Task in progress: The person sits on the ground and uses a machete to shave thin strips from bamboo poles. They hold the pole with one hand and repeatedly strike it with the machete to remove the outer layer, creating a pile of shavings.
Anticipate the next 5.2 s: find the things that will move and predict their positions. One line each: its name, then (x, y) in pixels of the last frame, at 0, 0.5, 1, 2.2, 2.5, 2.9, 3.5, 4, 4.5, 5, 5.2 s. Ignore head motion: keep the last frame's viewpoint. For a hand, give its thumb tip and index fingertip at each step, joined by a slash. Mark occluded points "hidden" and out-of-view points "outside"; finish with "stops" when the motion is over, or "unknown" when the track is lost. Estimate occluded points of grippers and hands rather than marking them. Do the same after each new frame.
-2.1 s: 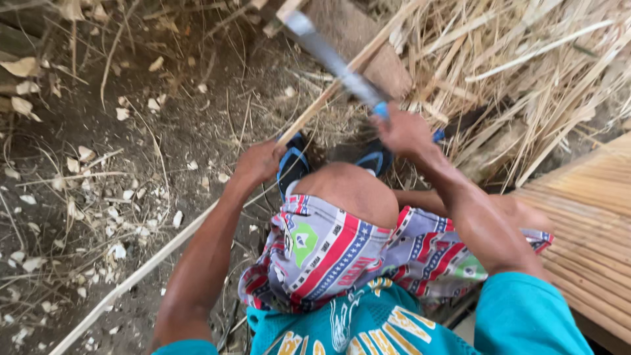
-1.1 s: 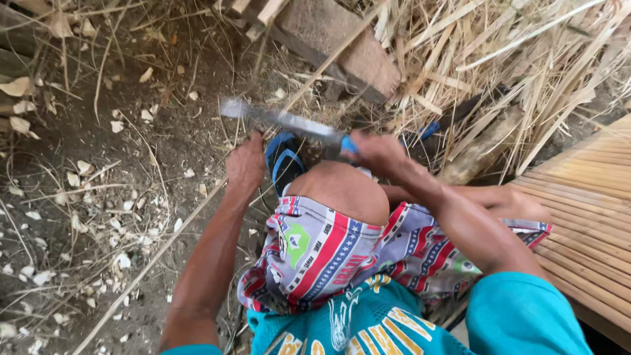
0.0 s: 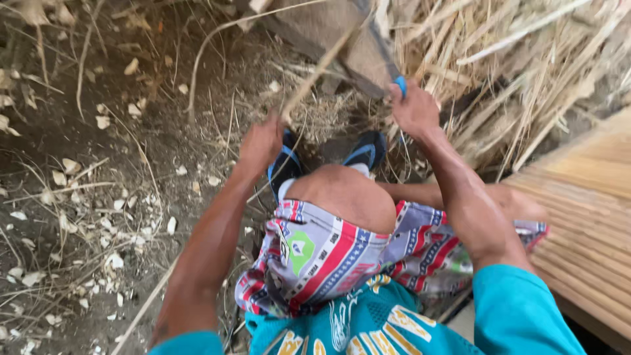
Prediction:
machete with blue handle: (383, 51) (452, 25) (316, 99) (407, 47) (318, 93) (408, 37) (313, 102) (400, 39) (432, 28) (321, 105) (334, 77)
long thin bamboo strip: (284, 114) (254, 164) (281, 137) (256, 156) (272, 140) (265, 146) (229, 181) (204, 219) (253, 148) (223, 186) (220, 193)
left hand: (285, 119)/(281, 118) (252, 170)/(250, 167) (278, 144)/(273, 152) (254, 159)/(250, 160) (268, 144)/(266, 145) (261, 155)/(257, 158) (277, 128)/(274, 124) (302, 104)/(296, 92) (256, 154)/(250, 147) (267, 138)/(258, 144) (262, 148)/(254, 151)
right hand: (390, 82)/(403, 87) (449, 49)/(460, 61) (361, 139)/(376, 132) (413, 78)/(428, 83) (350, 136)/(367, 130) (419, 72)/(436, 79) (360, 131)/(376, 121) (406, 73)/(420, 77) (429, 63)/(441, 73) (364, 135)/(380, 117) (375, 123)/(390, 120)

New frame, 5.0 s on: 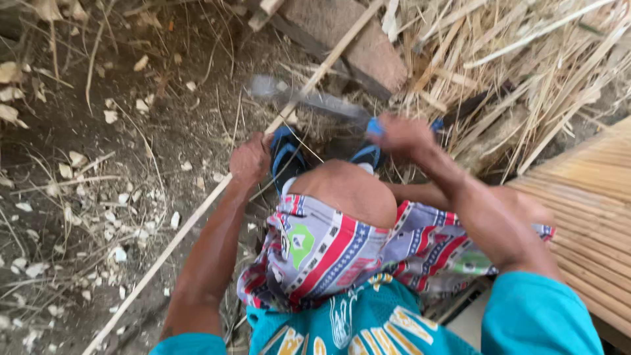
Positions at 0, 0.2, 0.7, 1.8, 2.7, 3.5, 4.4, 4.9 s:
machete with blue handle: (325, 103) (339, 75) (316, 98) (329, 99) (401, 50) (387, 46) (304, 100) (364, 59)
long thin bamboo strip: (226, 181) (223, 188) (221, 197) (232, 184) (259, 154) (223, 191) (229, 183) (226, 187)
left hand: (271, 134)/(262, 140) (266, 144)/(257, 147) (279, 133)/(273, 138) (266, 147)/(264, 141) (264, 163)/(252, 157) (270, 141)/(269, 150) (276, 135)/(267, 138) (265, 144)/(258, 139)
right hand: (368, 133)/(384, 116) (379, 122)/(393, 120) (361, 136)/(378, 128) (372, 133)/(388, 121) (413, 93)/(427, 98) (407, 97)/(413, 87) (355, 139)/(372, 129) (389, 100)/(407, 97)

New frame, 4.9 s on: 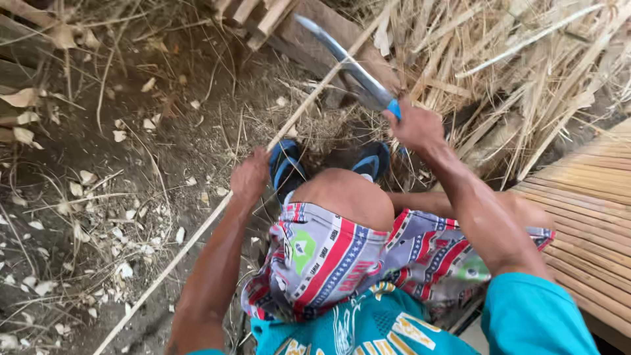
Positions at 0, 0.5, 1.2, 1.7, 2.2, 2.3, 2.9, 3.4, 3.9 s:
machete with blue handle: (357, 71) (368, 69) (337, 64) (379, 56) (409, 48) (404, 51) (414, 51) (382, 49) (320, 100)
long thin bamboo strip: (228, 199) (253, 156) (223, 196) (228, 179) (257, 158) (255, 153) (229, 191) (224, 202) (228, 182)
left hand: (265, 156)/(258, 152) (250, 169)/(244, 169) (271, 143)/(268, 146) (288, 115)/(285, 114) (253, 162)/(248, 157) (260, 156)/(252, 151) (282, 137)/(276, 125) (253, 155)/(253, 140) (271, 141)/(261, 138)
right hand: (383, 109)/(400, 105) (406, 107)/(423, 102) (366, 120)/(382, 116) (397, 97)/(410, 98) (419, 89)/(431, 94) (414, 89)/(428, 90) (415, 82)/(420, 84) (397, 80)/(409, 76) (369, 138)/(383, 130)

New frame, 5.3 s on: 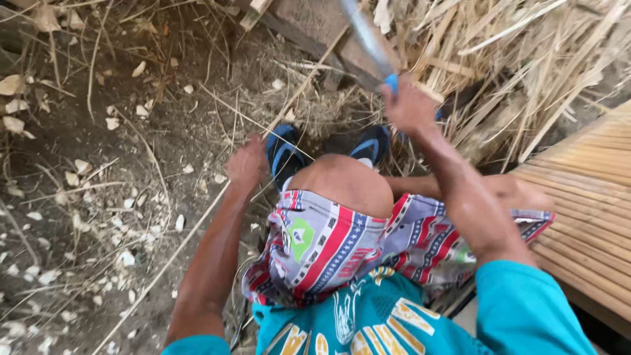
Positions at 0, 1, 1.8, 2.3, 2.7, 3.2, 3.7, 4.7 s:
machete with blue handle: (372, 45) (335, 64) (435, 39) (444, 31) (312, 94) (510, 15) (401, 31) (440, 34)
long thin bamboo strip: (225, 187) (211, 199) (218, 190) (222, 179) (231, 178) (223, 178) (222, 188) (210, 187)
left hand: (263, 152)/(260, 149) (307, 100)/(305, 110) (270, 136)/(267, 139) (265, 140)/(257, 136) (268, 135)/(265, 139) (265, 140)/(262, 124) (264, 144)/(257, 142) (259, 134)/(259, 130)
right hand: (380, 102)/(395, 97) (381, 102)/(399, 94) (430, 73)/(437, 84) (431, 61)/(434, 71) (356, 137)/(367, 126) (499, 49)/(500, 65) (412, 78)/(430, 69) (439, 64)/(439, 79)

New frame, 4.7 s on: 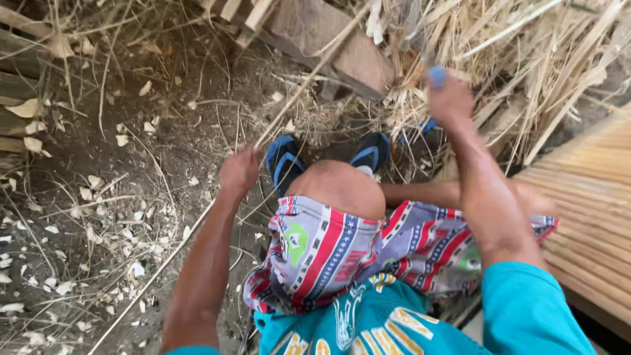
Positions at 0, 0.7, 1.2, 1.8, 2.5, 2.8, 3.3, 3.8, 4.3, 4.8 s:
machete with blue handle: (431, 49) (357, 20) (217, 86) (199, 114) (302, 12) outside outside outside outside (356, 22)
long thin bamboo strip: (213, 203) (192, 210) (156, 239) (120, 284) (148, 234) stops
long pale bamboo strip: hidden hidden hidden hidden hidden hidden outside outside outside (330, 29)
left hand: (261, 151)/(261, 147) (271, 123)/(257, 115) (189, 190)/(188, 179) (164, 216)/(161, 205) (272, 67)/(265, 48) (284, 41)/(275, 17) (279, 11)/outside outside (301, 42)/(296, 27) (278, 119)/(271, 124)
right hand: (431, 77)/(433, 91) (375, 67)/(385, 55) (279, 109)/(281, 97) (253, 125)/(255, 107) (327, 76)/(340, 69) (341, 61)/(354, 53) (352, 49)/(360, 46) (351, 48)/(361, 50) (359, 54)/(368, 54) (364, 98)/(378, 85)

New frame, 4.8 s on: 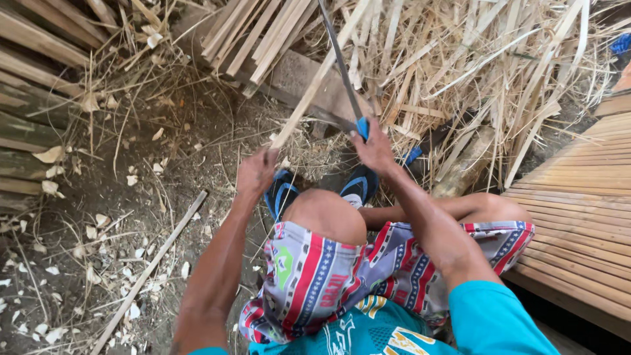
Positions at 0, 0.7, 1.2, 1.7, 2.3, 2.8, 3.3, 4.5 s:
machete with blue handle: (342, 69) (337, 92) (340, 89) (332, 97) (306, 122) (298, 138) (330, 91) (347, 83)
long pale bamboo strip: (320, 75) (303, 128) (305, 129) (304, 128) (300, 128) (290, 143) (279, 175) (243, 193)
left hand: (275, 155)/(268, 159) (272, 176)/(275, 189) (279, 177)/(283, 189) (274, 192)/(272, 202) (267, 194)/(266, 204) (283, 168)/(275, 161) (275, 187)/(263, 184) (239, 211)/(230, 207)
right hand: (354, 133)/(366, 121) (363, 138)/(375, 134) (365, 133)/(376, 138) (379, 123)/(391, 128) (357, 126)/(368, 130) (343, 144)/(356, 138) (350, 118)/(367, 119) (374, 119)/(390, 116)

